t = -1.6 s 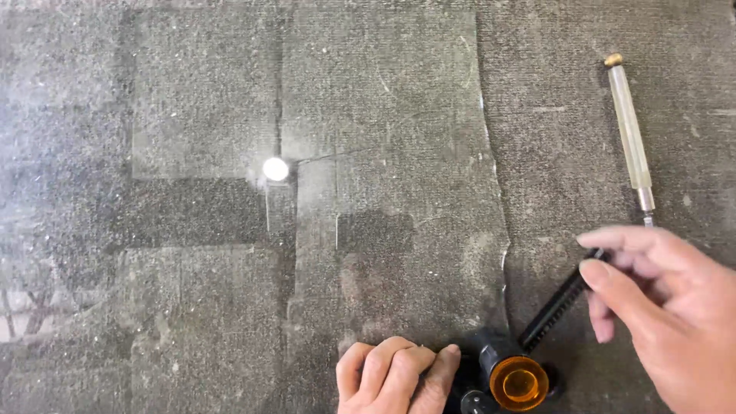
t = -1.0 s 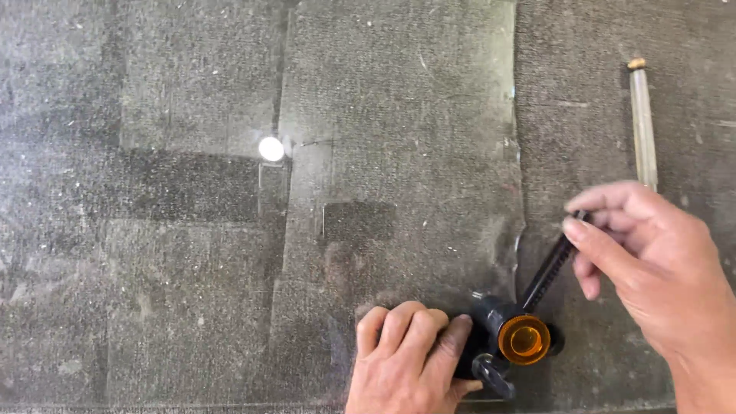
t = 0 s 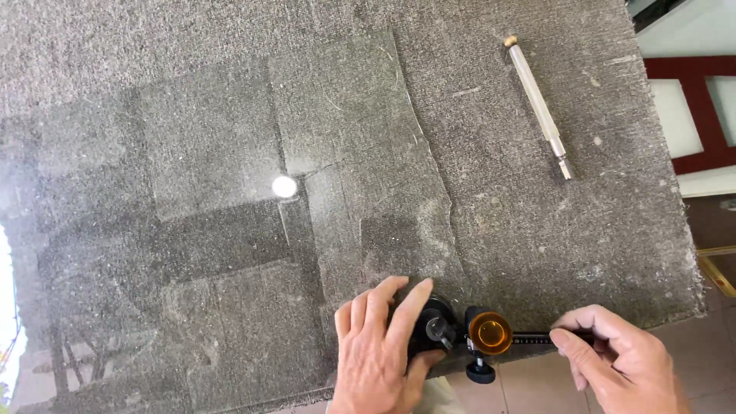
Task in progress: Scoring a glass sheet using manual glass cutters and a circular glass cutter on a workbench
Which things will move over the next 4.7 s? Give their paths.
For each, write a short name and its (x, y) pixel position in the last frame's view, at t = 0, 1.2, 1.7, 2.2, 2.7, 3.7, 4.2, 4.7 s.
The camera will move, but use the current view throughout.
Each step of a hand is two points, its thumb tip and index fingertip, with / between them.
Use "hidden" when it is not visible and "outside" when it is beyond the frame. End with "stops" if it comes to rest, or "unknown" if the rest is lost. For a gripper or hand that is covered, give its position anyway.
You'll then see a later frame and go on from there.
black circular glass cutter with amber cap: (471, 334) (432, 287) (477, 329) (470, 332) (437, 334) (452, 337) (459, 338) (459, 338)
cotton swab: hidden hidden hidden hidden hidden outside outside (405, 116)
left hand: (438, 356)/(426, 289) (441, 343)/(411, 296) (440, 339)/(414, 296) (434, 345)/(415, 293) (434, 334)/(418, 292) (233, 244)/(166, 238) (240, 240)/(155, 232) (237, 243)/(155, 234)
right hand: (557, 334)/(554, 345) (418, 209)/(401, 186) (574, 321)/(566, 318) (563, 323)/(570, 313) (425, 336)/(440, 322) (495, 52)/(491, 66) outside unknown

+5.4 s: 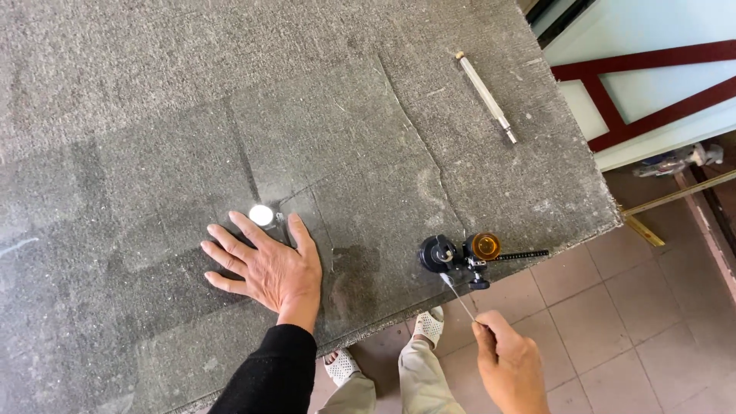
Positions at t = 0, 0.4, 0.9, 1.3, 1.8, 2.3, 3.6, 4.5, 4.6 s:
black circular glass cutter with amber cap: (469, 255) (469, 255) (469, 255) (469, 255) (469, 255) hidden (475, 260) (404, 246) (388, 282)
cotton swab: (459, 298) (460, 295) (427, 261) (459, 209) (476, 72) outside hidden hidden hidden
right hand: (479, 326)/(477, 330) (469, 329)/(469, 333) (453, 294)/(452, 302) (491, 200)/(498, 211) (499, 121)/(495, 127) (382, 7)/(389, 17) (504, 272)/(518, 274) (412, 280)/(417, 280) (407, 285)/(421, 281)

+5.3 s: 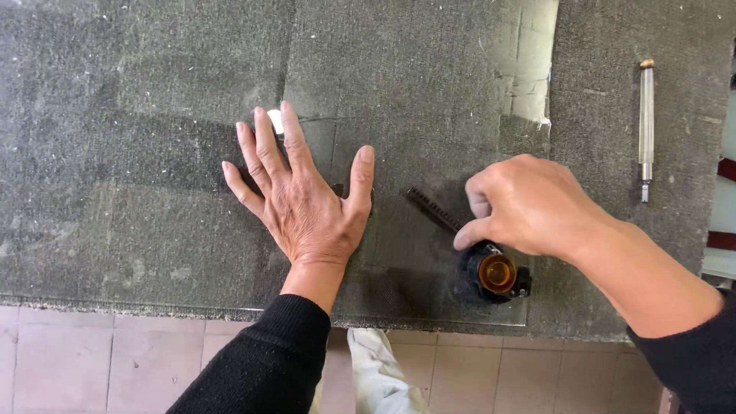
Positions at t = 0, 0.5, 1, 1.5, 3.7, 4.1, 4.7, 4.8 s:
black circular glass cutter with amber cap: (485, 262) (537, 259) (546, 284) (535, 296) hidden hidden outside outside
pen-style glass cutter with brass end: (646, 129) (646, 129) (646, 129) (646, 129) hidden (653, 118) (619, 207) (605, 246)
right hand: (458, 248)/(499, 228) (528, 227)/(598, 237) (564, 285)/(615, 311) (551, 306)/(596, 345) unknown

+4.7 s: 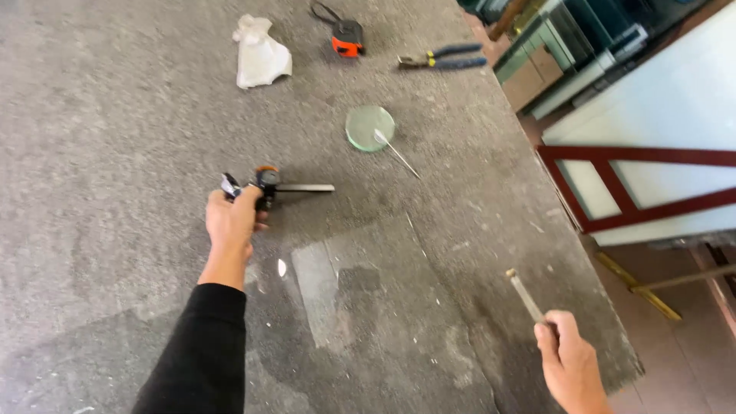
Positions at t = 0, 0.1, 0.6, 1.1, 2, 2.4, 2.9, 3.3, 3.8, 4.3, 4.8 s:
pen-style glass cutter with brass end: (535, 313) (542, 350) outside outside (569, 395) (599, 396) outside outside outside outside outside
left hand: (258, 187)/(246, 196) (257, 193)/(238, 201) (341, 395)/(287, 384) (344, 397)/(296, 387) (343, 398)/(293, 387) (341, 401)/(292, 386) (343, 398)/(296, 385) (354, 413)/(310, 398) (334, 375)/(289, 358) stops
right hand: (542, 330)/(544, 327) (546, 372)/(549, 363) outside outside (551, 392)/(545, 402) (568, 392)/(548, 396) (562, 412)/(557, 408) outside outside outside outside

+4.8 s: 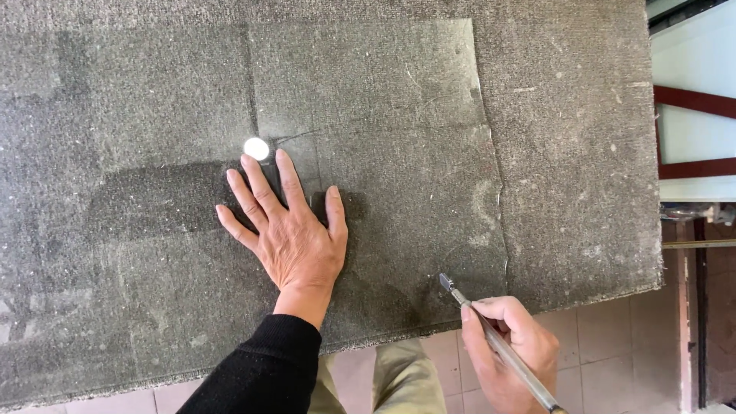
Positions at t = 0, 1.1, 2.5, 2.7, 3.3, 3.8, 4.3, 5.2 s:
pen-style glass cutter with brass end: (499, 343) (485, 352) (482, 362) (480, 370) (639, 315) (480, 44) (421, 4) (607, 261)
large clear glass sheet: (219, 190) (219, 190) (219, 190) (219, 190) (219, 190) (219, 190) (216, 210) (272, 233)
left hand: (332, 191)/(279, 154) (331, 190)/(279, 154) (335, 192)/(281, 155) (335, 192)/(281, 154) (343, 239)/(300, 207) (450, 338)/(438, 336) (464, 325)/(455, 326) (470, 313)/(476, 321)
right hand: (467, 312)/(470, 315) (458, 314)/(462, 325) (456, 324)/(472, 349) (458, 338)/(473, 360) (609, 307)/(589, 303) (490, 55)/(466, 36) (429, 15)/(442, 17) (579, 278)/(574, 276)

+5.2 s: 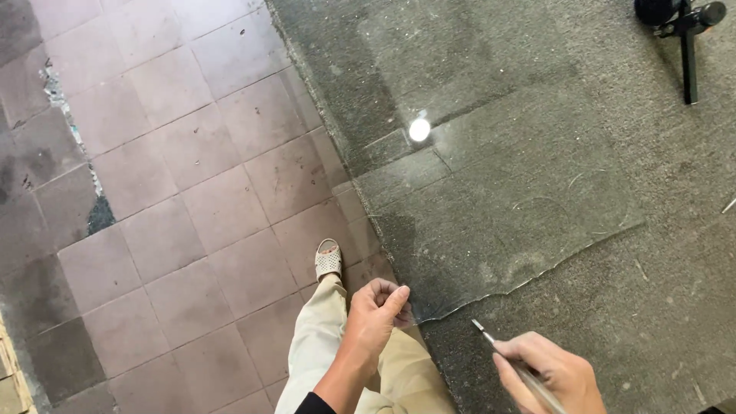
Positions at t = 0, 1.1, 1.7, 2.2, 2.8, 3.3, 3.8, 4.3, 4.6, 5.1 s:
pen-style glass cutter with brass end: (523, 373) (489, 331) (512, 374) (457, 401) outside (403, 357) (401, 352) (362, 308) (351, 306) (346, 308)
large clear glass sheet: (425, 92) (424, 106) (419, 96) (361, 85) (362, 101) (366, 90) (363, 105) (376, 113) (369, 103) (377, 96)
left hand: (405, 288)/(399, 297) (405, 289)/(398, 299) (405, 289)/(397, 300) (339, 304)/(330, 316) (343, 304)/(348, 304) (343, 304)/(348, 302) (343, 303)/(349, 302) (342, 309)/(351, 310) stops
right hand: (493, 356)/(492, 353) (462, 307)/(480, 322) (485, 353)/(497, 367) unknown

